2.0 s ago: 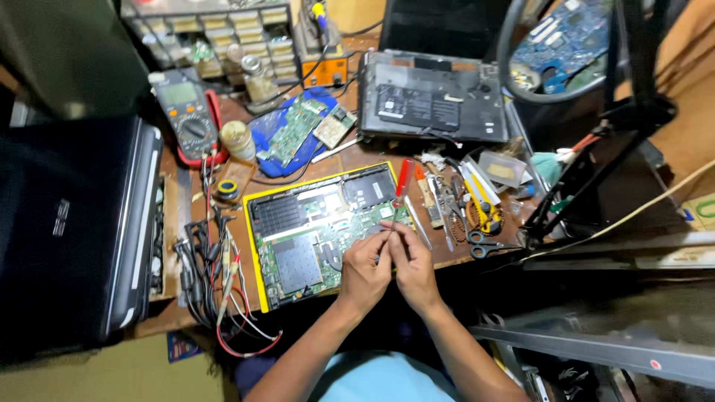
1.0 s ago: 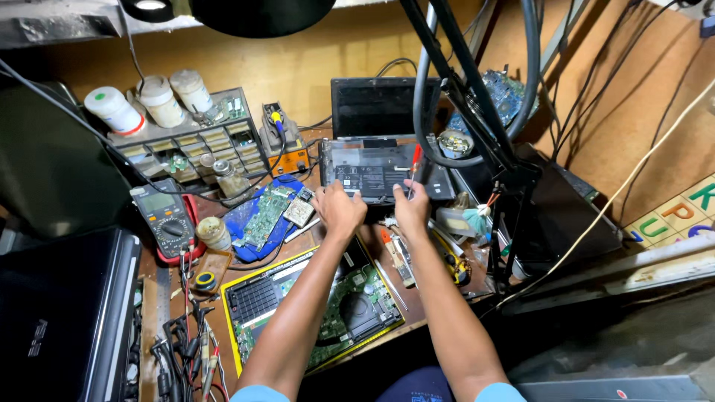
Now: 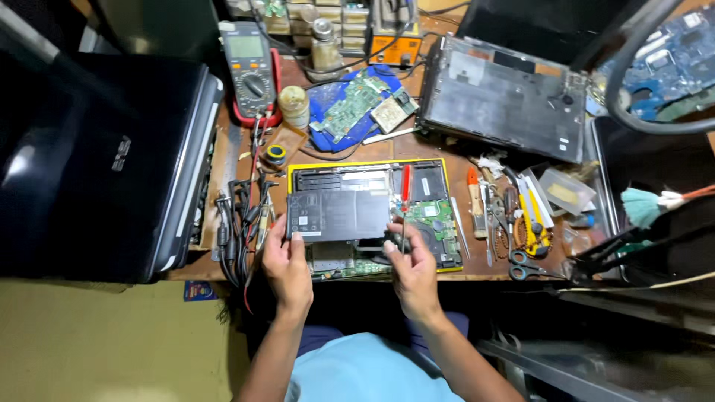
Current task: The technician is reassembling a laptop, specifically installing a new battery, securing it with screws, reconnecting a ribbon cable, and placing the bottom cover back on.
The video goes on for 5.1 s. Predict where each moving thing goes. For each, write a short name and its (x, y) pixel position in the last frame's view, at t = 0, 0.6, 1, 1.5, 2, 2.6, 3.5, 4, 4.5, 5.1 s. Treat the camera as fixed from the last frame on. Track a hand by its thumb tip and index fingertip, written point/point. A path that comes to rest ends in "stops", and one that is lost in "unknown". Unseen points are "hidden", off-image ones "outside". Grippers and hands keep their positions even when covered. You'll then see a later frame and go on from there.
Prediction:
red-handled screwdriver: (404, 203) (409, 185) (409, 184) (409, 185) (406, 186) (437, 188) (458, 197) (444, 194) (431, 205) (429, 208)
flat black laptop battery: (338, 214) (349, 195) stops
left hand: (297, 236)/(282, 217) (316, 216)/(305, 200) (313, 213)/(299, 196) (314, 212)/(302, 194) (323, 214)/(306, 194) (378, 225)/(364, 202) (362, 202)/(340, 179) (361, 219)/(373, 216) (353, 223)/(353, 212) (350, 220)/(351, 219)
right hand: (386, 246)/(388, 227) (389, 219)/(393, 207) (392, 217)/(394, 205) (388, 218)/(391, 205) (388, 221)/(392, 209) (426, 215)/(410, 205) (449, 220)/(437, 215) (411, 207)/(411, 202) (392, 212)/(395, 210) (391, 213)/(395, 211)

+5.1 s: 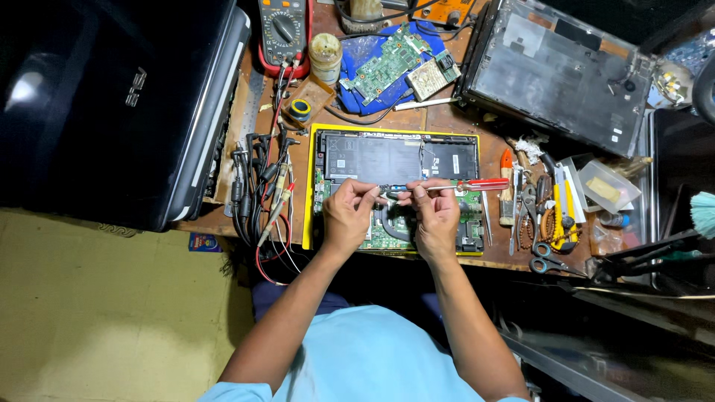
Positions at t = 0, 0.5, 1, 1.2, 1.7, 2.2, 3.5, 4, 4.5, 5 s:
red-handled screwdriver: (461, 185) (463, 192) (471, 194) (471, 194) (467, 195) (400, 162) (350, 149) (316, 150) (316, 149) (332, 149)
left hand: (374, 190)/(375, 188) (369, 188)/(373, 188) (365, 182)/(373, 188) (365, 182)/(372, 190) (323, 174)/(323, 157) (321, 180)/(325, 168) (338, 172)/(337, 180) (328, 188)/(337, 175) (326, 181)/(333, 175) (331, 172)/(340, 176)
right hand: (419, 186)/(423, 185) (418, 188)/(422, 189) (428, 187)/(432, 188) (426, 187)/(431, 188) (423, 189)/(425, 189) (361, 174)/(357, 172) (340, 176)/(344, 177) (316, 156)/(312, 143) (300, 158)/(298, 119) (304, 151)/(339, 144)

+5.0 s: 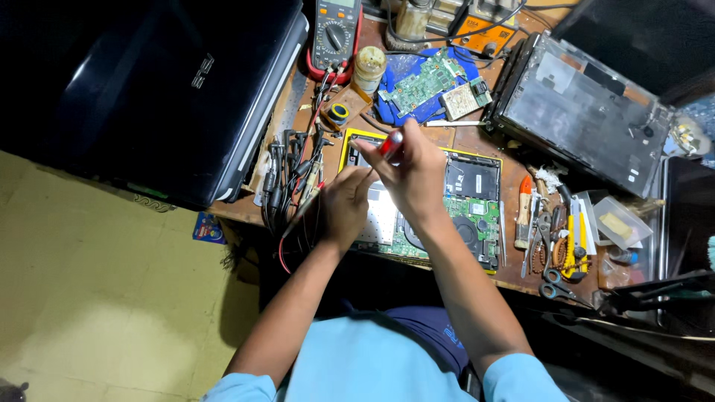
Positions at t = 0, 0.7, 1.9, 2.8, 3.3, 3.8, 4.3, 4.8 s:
red-handled screwdriver: (384, 151) (381, 148) (473, 168) (490, 205) (491, 210) (521, 225) (530, 234) (557, 220)
small cluster of screws: hidden hidden hidden (422, 202) (423, 206) (435, 200) (442, 200) (485, 205)
left hand: (372, 174)/(379, 178) (374, 172)/(373, 178) (394, 196)/(397, 188) (416, 207)/(415, 195) (414, 202)/(415, 201) (416, 191)/(416, 190) (420, 192)/(420, 193) (432, 197)/(437, 184)
right hand: (358, 149)/(391, 147) (360, 151)/(380, 133) (480, 159)/(486, 151) (450, 201)/(452, 201) (447, 203)/(449, 204) (472, 208)/(476, 207) (478, 210)/(483, 212) (503, 202)/(506, 202)

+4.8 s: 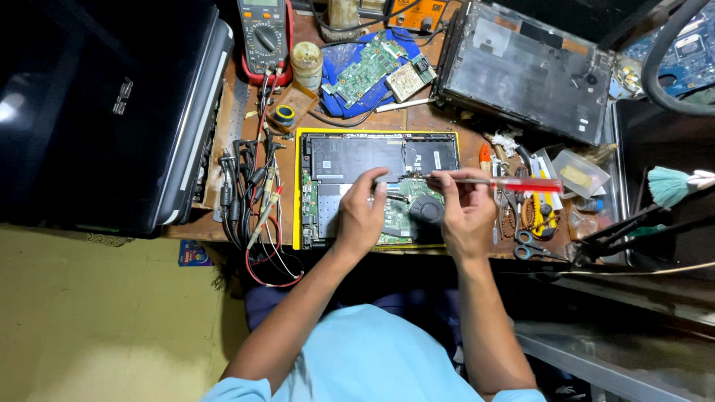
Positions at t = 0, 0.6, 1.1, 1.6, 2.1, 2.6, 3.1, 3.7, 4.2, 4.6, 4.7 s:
red-handled screwdriver: (497, 182) (454, 160) (428, 153) (430, 154) (435, 150) (430, 147) (436, 148) (428, 141) (460, 173) stops
small cluster of screws: (429, 181) hidden hidden hidden hidden hidden hidden hidden (387, 187) stops
left hand: (380, 183)/(384, 169) (386, 203)/(390, 180) (392, 189)/(393, 176) (399, 176)/(410, 182) (409, 171)/(418, 169) (406, 172)/(417, 184) (406, 169)/(417, 180) (401, 171)/(417, 179) (382, 196)/(385, 174) (385, 188)/(379, 181) (385, 186)/(382, 181)
right hand: (445, 174)/(448, 174) (422, 169)/(427, 168) (402, 165)/(418, 177) (409, 162)/(412, 148) (412, 142)/(441, 146) (429, 153)/(429, 133) (420, 153)/(426, 117) (422, 142)/(432, 138) (409, 176)/(412, 170) (412, 175)/(413, 177) (412, 176)/(412, 178)

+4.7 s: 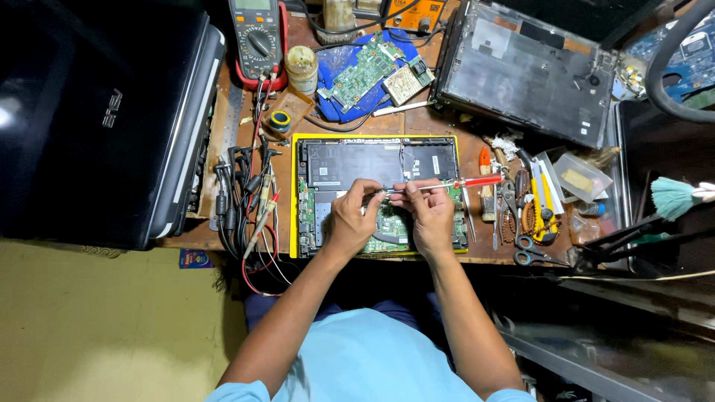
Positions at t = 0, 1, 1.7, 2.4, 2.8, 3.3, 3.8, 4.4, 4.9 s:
red-handled screwdriver: (458, 183) (461, 191) (470, 197) (471, 196) (467, 175) (340, 112) (315, 112) (311, 110) (281, 96)
small cluster of screws: (385, 192) (386, 192) (389, 193) (390, 192) (392, 176) hidden hidden hidden hidden
left hand: (383, 193)/(380, 189) (371, 185)/(377, 190) (370, 186)/(377, 186) (374, 188)/(380, 188) (335, 182)/(330, 161) (331, 206)/(321, 177) (326, 190)/(321, 182) (317, 150)/(320, 152) (300, 142)/(304, 139)
right hand: (411, 183)/(410, 184) (410, 187)/(409, 188) (428, 186)/(424, 186) (424, 186)/(421, 186) (420, 167)/(413, 165) (312, 133)/(313, 135) (300, 141)/(309, 142) (308, 145)/(317, 147) (274, 101)/(272, 66)

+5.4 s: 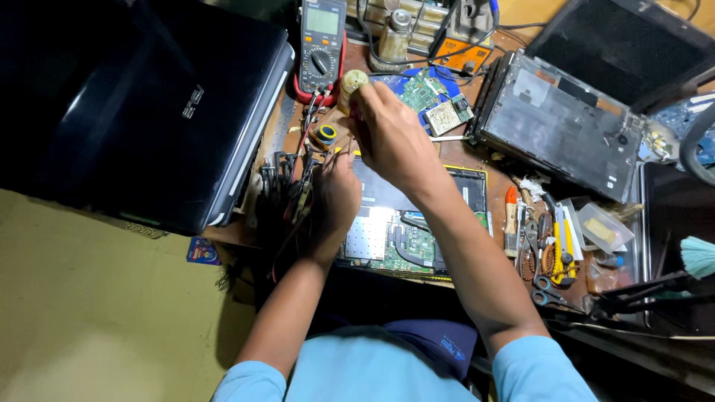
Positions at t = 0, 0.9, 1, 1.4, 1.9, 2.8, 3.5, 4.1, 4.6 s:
red-handled screwdriver: (354, 118) (352, 122) (358, 128) (359, 130) (358, 134) (356, 122) (357, 120) (461, 179) (477, 215)
small cluster of screws: hidden hidden hidden hidden hidden hidden hidden (437, 190) (410, 220)
left hand: (352, 154)/(354, 150) (357, 158)/(349, 144) (360, 156)/(354, 145) (361, 156)/(354, 143) (362, 159)/(352, 145) (358, 160)/(349, 147) (359, 161)/(350, 157) (382, 189)/(390, 168) (398, 220)/(397, 204)
right hand: (350, 123)/(355, 106) (351, 113)/(361, 102) (345, 95)/(382, 121) (349, 95)/(383, 118) (343, 93)/(391, 126) (337, 106)/(372, 96) (339, 104)/(368, 112) (468, 163)/(445, 174) (445, 209)/(438, 211)

